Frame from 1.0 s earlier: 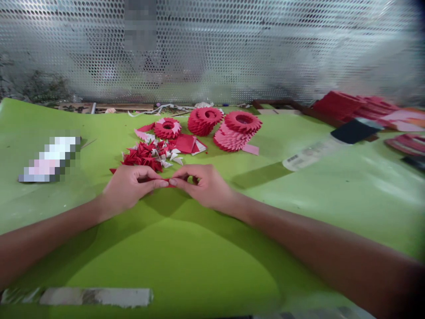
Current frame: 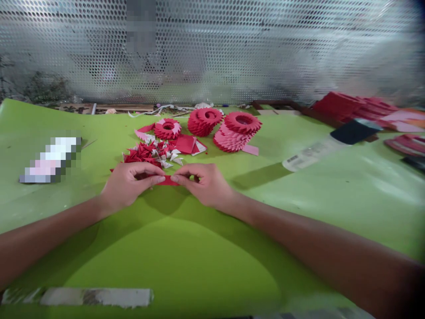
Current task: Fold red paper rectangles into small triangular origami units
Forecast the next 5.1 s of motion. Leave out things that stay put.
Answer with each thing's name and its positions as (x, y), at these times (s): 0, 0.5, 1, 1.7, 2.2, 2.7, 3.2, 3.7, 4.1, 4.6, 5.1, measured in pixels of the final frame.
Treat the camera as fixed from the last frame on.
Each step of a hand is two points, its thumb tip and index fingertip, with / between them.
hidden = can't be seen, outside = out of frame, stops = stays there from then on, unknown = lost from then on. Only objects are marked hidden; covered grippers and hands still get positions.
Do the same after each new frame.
small red folding paper: (168, 180) (171, 183) (169, 181) (172, 174) (172, 181) (168, 174) (170, 177) (168, 196) (164, 205) (166, 200) (168, 200)
left hand: (165, 178)/(164, 177) (168, 182)/(167, 181) (169, 187)/(168, 173) (163, 175)/(163, 166) (169, 187)/(157, 198) (163, 178)/(152, 190) (162, 176)/(154, 192) (164, 182)/(160, 186) (168, 193)/(166, 196) stops
right hand: (171, 177)/(170, 181) (167, 189)/(170, 192) (169, 188)/(174, 192) (172, 180)/(174, 184) (170, 188)/(172, 190) (179, 180)/(181, 183) (177, 180)/(172, 178) (177, 195)/(168, 196) (172, 207)/(165, 208) (171, 199)/(171, 200) (172, 199)/(174, 201)

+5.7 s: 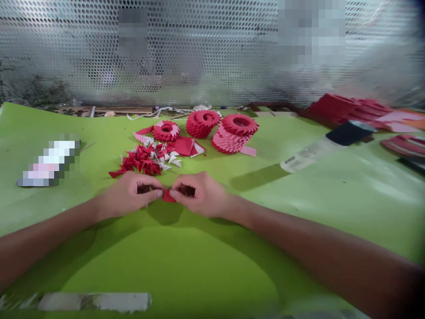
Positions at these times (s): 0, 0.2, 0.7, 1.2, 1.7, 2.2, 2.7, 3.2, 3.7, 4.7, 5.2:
small red folding paper: (168, 195) (169, 196) (168, 194) (168, 193) (168, 193) (169, 189) (169, 189) (167, 186) (167, 182) (168, 186) (167, 186)
left hand: (163, 194)/(163, 195) (166, 196)/(164, 197) (164, 192)/(165, 193) (165, 192)/(165, 193) (165, 192)/(163, 193) (165, 187)/(168, 185) (165, 188)/(167, 189) (164, 182)/(164, 185) (165, 183)/(165, 181) (165, 183)/(165, 185) (164, 184)/(163, 186)
right hand: (172, 193)/(175, 198) (172, 193)/(174, 198) (172, 195)/(173, 200) (172, 195)/(173, 198) (171, 196)/(173, 198) (172, 194)/(174, 196) (172, 191)/(174, 195) (172, 190)/(170, 189) (169, 184)/(168, 183) (170, 183)/(170, 187) (169, 182)/(171, 186)

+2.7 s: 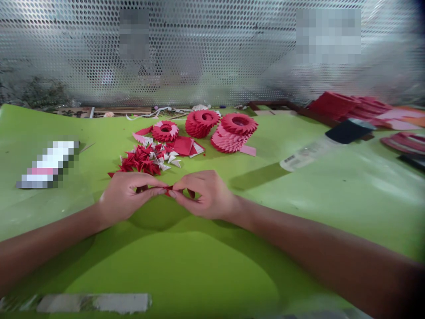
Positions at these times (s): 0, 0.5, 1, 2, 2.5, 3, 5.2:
small red folding paper: (169, 190) (166, 187) (166, 182) (167, 186) (167, 187) (162, 178) (166, 191)
stack of red paper rectangles: hidden hidden hidden (351, 180) (351, 180) (351, 180) (294, 166)
left hand: (165, 188)/(166, 189) (163, 182)/(164, 185) (164, 183)/(164, 182) (164, 183)/(164, 185) (164, 184)/(162, 187) (157, 178)/(156, 180) (160, 191)/(160, 191)
right hand: (172, 191)/(174, 195) (171, 190)/(170, 189) (168, 184)/(167, 183) (169, 183)/(169, 187) (168, 182)/(170, 186) (180, 174)/(168, 173) (260, 169)/(265, 164)

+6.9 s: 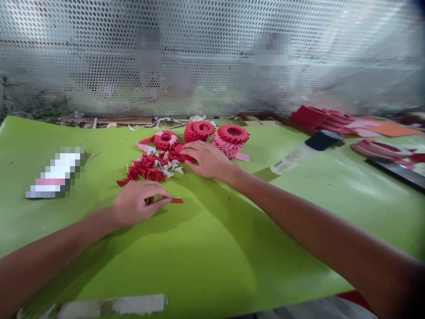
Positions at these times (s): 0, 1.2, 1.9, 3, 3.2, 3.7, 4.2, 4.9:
small red folding paper: (175, 201) (176, 201) (176, 202) (175, 202) (175, 203) (176, 203) (170, 193) (172, 187)
left hand: (170, 198)/(170, 200) (170, 198)/(171, 201) (170, 199)/(171, 201) (170, 200)/(171, 202) (170, 199)/(171, 202) (170, 200)/(171, 202) (168, 190)/(168, 193) (169, 186)/(167, 190)
right hand: (185, 160)/(179, 151) (182, 159)/(184, 144) (181, 158)/(190, 147) (184, 157)/(182, 147) (185, 159)/(182, 147) (182, 158)/(183, 141) (175, 187)/(175, 192) (175, 188)/(176, 192)

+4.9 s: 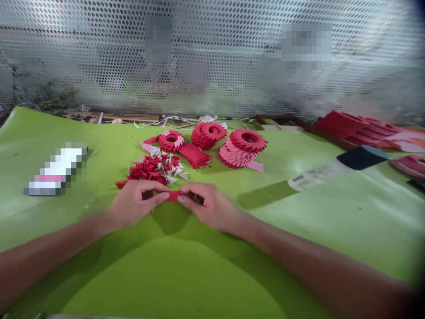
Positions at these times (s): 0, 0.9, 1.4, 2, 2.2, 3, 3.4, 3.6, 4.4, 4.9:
small red folding paper: (173, 196) (170, 206) (173, 200) (176, 202) (175, 202) (178, 199) (177, 200) (179, 199) (174, 205) (171, 213)
left hand: (170, 195)/(168, 198) (176, 213)/(171, 217) (166, 201)/(165, 204) (168, 217)/(174, 212) (168, 216)/(177, 211) (169, 218)/(177, 212) (169, 219)/(178, 211) (169, 211)/(174, 203) (176, 212)/(164, 226) (172, 207)/(164, 223)
right hand: (176, 197)/(177, 201) (170, 208)/(165, 200) (184, 201)/(175, 203) (186, 206)/(179, 207) (180, 200)/(182, 201) (179, 200)/(181, 193) (180, 198)/(177, 191) (180, 201)/(183, 198) (174, 204)/(172, 200) (183, 210)/(171, 213)

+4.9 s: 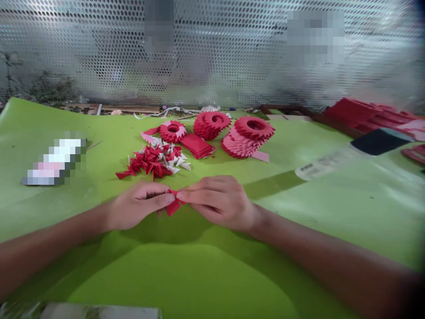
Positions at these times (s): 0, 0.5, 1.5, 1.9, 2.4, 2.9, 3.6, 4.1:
small red folding paper: (174, 202) (174, 205) (174, 205) (173, 201) (180, 181) (178, 188) (179, 190) (181, 196)
left hand: (175, 196)/(167, 213) (174, 191)/(165, 210) (175, 194)/(162, 213) (169, 190)/(159, 210) (169, 180)/(160, 202) (168, 188)/(172, 183) (171, 191)/(177, 194) (177, 193)/(173, 202)
right hand: (187, 198)/(174, 202) (188, 204)/(173, 200) (170, 203)/(177, 204) (177, 193)/(179, 199) (184, 185)/(181, 186) (182, 193)/(181, 193) (181, 194)/(178, 192) (185, 203)/(186, 207)

